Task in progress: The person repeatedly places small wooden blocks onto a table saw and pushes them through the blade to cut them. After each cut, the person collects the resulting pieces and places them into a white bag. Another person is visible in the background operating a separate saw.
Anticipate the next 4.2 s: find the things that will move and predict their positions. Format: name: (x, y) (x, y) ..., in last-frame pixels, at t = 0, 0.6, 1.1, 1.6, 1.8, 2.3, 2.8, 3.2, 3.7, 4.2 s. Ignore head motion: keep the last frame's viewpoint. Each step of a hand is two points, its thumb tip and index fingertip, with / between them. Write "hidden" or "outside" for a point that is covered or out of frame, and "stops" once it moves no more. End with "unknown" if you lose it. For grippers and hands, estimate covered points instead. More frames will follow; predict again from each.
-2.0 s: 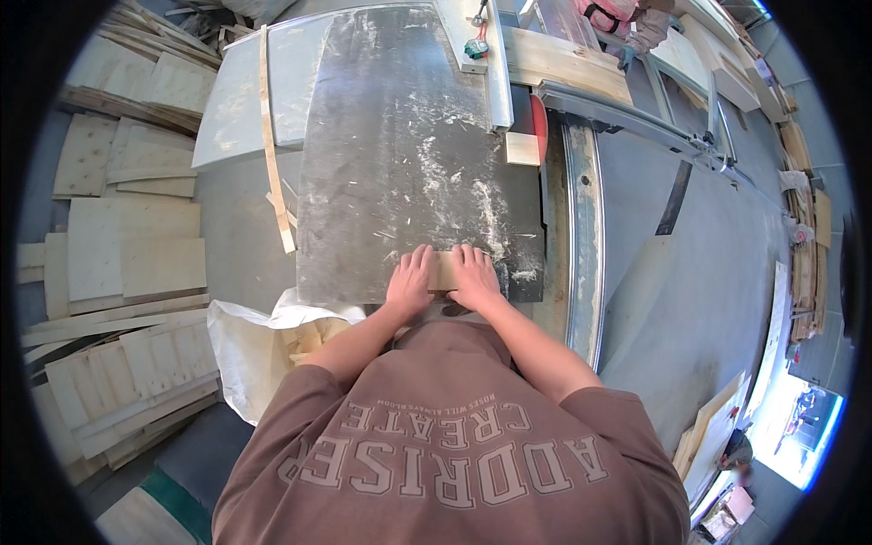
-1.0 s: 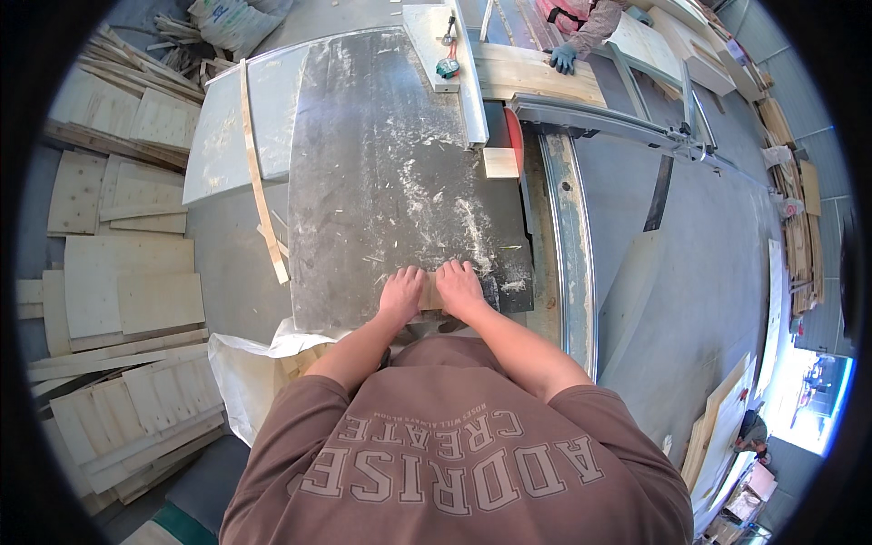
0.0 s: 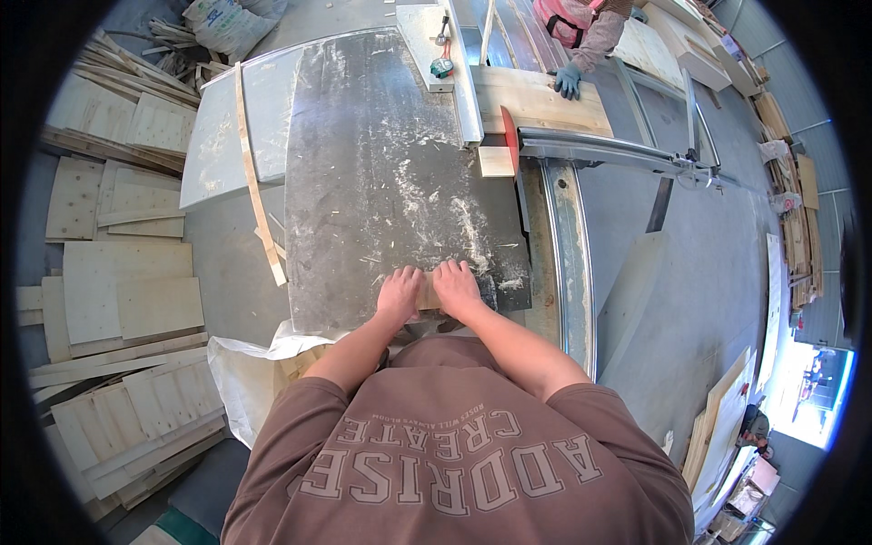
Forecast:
small pale wooden block: (496, 161) (496, 161) (496, 161) (524, 268) (525, 275) (523, 237) (511, 196) (500, 170) (474, 225) hidden
left hand: (414, 315)/(417, 279) (414, 316)/(417, 278) (416, 308)/(415, 274) (415, 310)/(416, 277) (415, 312)/(416, 278) (415, 314)/(414, 279) (415, 316)/(415, 281) (415, 315)/(414, 280) (405, 291)/(392, 274) (418, 289)/(412, 282)
right hand: (447, 291)/(443, 276) (445, 301)/(442, 274) (439, 300)/(442, 273) (499, 275)/(543, 269) (500, 294)/(534, 284) (498, 261)/(531, 251) (493, 230)/(525, 213) (484, 203)/(513, 190) (448, 283)/(457, 248) (426, 281)/(452, 266)

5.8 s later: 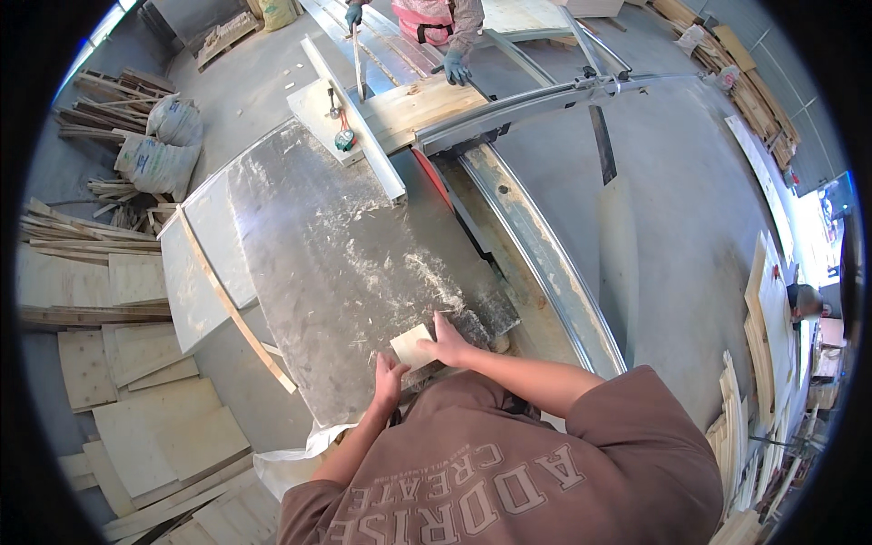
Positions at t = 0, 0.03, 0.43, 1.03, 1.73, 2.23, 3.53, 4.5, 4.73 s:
stack of small wooden blocks: (413, 347) (414, 348) (407, 347) (409, 354) (410, 353) (411, 353) (414, 348) (404, 365) (406, 349)
small pale wooden block: hidden hidden hidden hidden hidden (422, 198) (465, 267) (407, 347) hidden
left hand: (408, 366)/(389, 349) (409, 366)/(394, 349) (419, 363)/(396, 340) (411, 369)/(396, 338) (410, 370)/(397, 339) (411, 372)/(397, 339) (411, 377)/(394, 339) (391, 356)/(378, 349) (420, 362)/(401, 355)
right hand: (414, 343)/(436, 309) (412, 342)/(430, 315) (414, 353)/(421, 318) (430, 349)/(411, 332) (435, 353)/(412, 330) (435, 353)/(413, 329) (463, 284)/(486, 264) (436, 361)/(412, 326) (419, 337)/(410, 312)

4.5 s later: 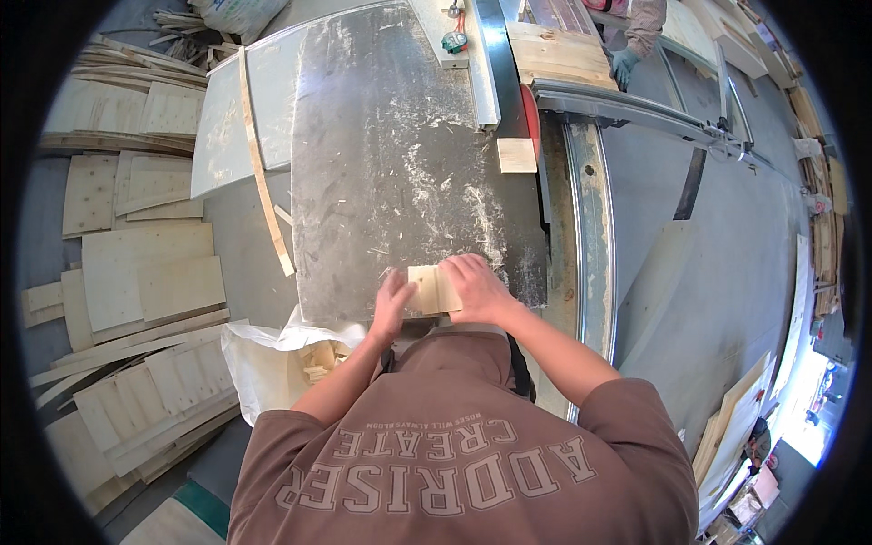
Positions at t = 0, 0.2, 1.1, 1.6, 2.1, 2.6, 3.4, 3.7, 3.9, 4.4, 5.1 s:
stack of small wooden blocks: (420, 300) (427, 287) (391, 288) (410, 300) (404, 316) (412, 310) (419, 298) stops
left hand: (410, 283)/(399, 267) (435, 300)/(419, 282) (421, 289)/(424, 275) (431, 285)/(430, 270) (430, 315)/(420, 261) (433, 309)/(416, 257) (444, 295)/(428, 274) (443, 293)/(433, 275) (441, 292)/(432, 273) (444, 294)/(436, 278) (444, 297)/(441, 296)
right hand: (452, 309)/(447, 265) (447, 279)/(450, 250) (447, 302)/(427, 259) (446, 274)/(448, 267) (458, 315)/(439, 258) (446, 299)/(445, 251) (434, 279)/(441, 275) (434, 275)/(440, 271) (434, 274)/(443, 266) (440, 269)/(442, 266) (437, 274)/(433, 279)

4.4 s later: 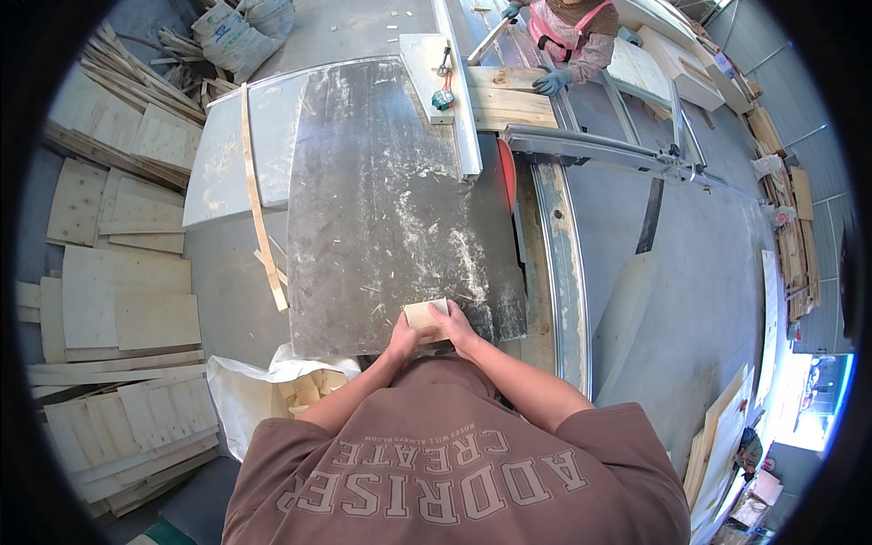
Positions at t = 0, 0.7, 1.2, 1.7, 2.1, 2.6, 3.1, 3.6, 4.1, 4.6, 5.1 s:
stack of small wooden blocks: (426, 313) (427, 316) (426, 318) (426, 318) (427, 318) (428, 317) (427, 318) (428, 319) (399, 344) (399, 344) (423, 327)
small pale wooden block: hidden hidden hidden hidden hidden hidden hidden (492, 177) (492, 177) (492, 177) (501, 221)
left hand: (434, 328)/(425, 315) (434, 330)/(430, 331) (434, 330)/(427, 334) (434, 330)/(418, 338) (433, 330)/(418, 338) (434, 329)/(418, 338) (430, 330)/(421, 335) (428, 326)/(418, 327) (456, 513)/(503, 495) (523, 530)/(589, 500) (482, 352)/(534, 332)
right hand: (430, 303)/(430, 303) (427, 309)/(422, 315) (427, 308)/(423, 319) (426, 308)/(425, 322) (426, 308)/(425, 321) (426, 307)/(425, 322) (425, 307)/(425, 321) (427, 307)/(430, 315) (460, 301)/(479, 301) (479, 297)/(497, 291) (490, 292)/(513, 288)

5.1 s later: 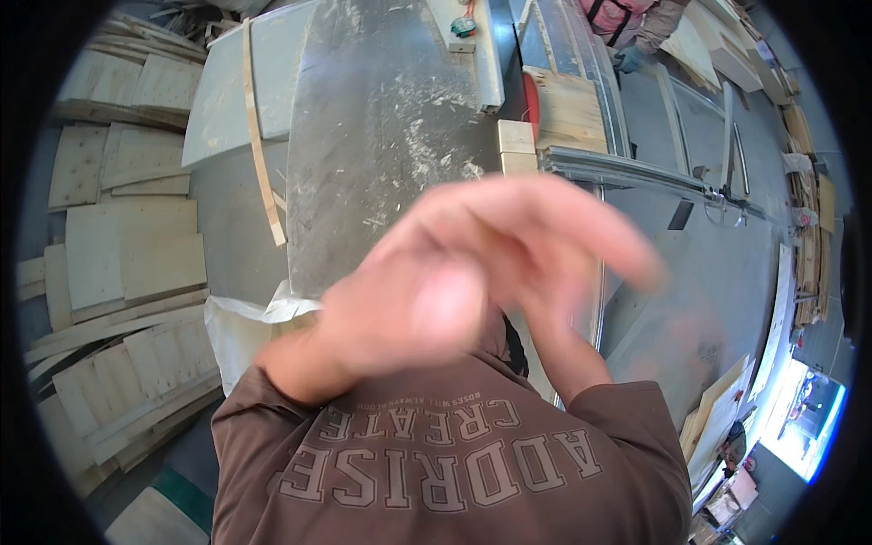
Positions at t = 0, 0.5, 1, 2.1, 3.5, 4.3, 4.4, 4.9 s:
small pale wooden block: (517, 158) (522, 206) (514, 176) (518, 174) (501, 168) hidden hidden hidden
left hand: (486, 293)/(563, 272) (431, 275)/(415, 232) (431, 278)/(414, 238) (426, 269)/(407, 237) (409, 264)/(391, 234) (425, 250)/(414, 242) (427, 250)/(418, 241) (423, 286)/(412, 219)
right hand: (501, 233)/(526, 231) (505, 217)/(541, 214) (500, 186)/(533, 180) (515, 111)/(519, 112) (491, 187)/(522, 170) (428, 265)/(445, 217) (433, 250)/(453, 223) (438, 282)/(438, 222)

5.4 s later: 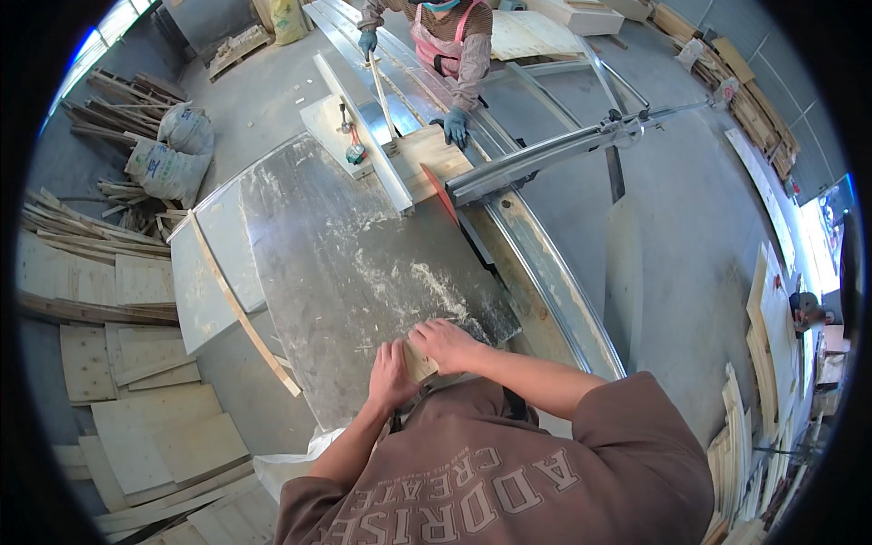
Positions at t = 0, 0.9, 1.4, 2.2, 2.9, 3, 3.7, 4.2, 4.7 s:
stack of small wooden blocks: (418, 361) (410, 353) (416, 357) (415, 359) (416, 360) (416, 360) (424, 356) (428, 351) (367, 388)
small pale wooden block: hidden (463, 267) (482, 298) (468, 273) (410, 296) (402, 345) hidden hidden hidden
left hand: (425, 378)/(402, 339) (425, 359)/(414, 346) (424, 360)/(412, 349) (423, 365)/(410, 354) (377, 360)/(371, 359) (378, 356)/(373, 354) (386, 348)/(418, 340) (398, 353)/(419, 340) (336, 398)/(354, 373)
right hand: (438, 365)/(418, 337) (416, 335)/(413, 342) (464, 313)/(501, 292) (464, 294)/(487, 274) (434, 323)/(433, 276) (441, 356)/(413, 315) (432, 317)/(413, 341) (438, 319)/(417, 339) (356, 348)/(347, 372)

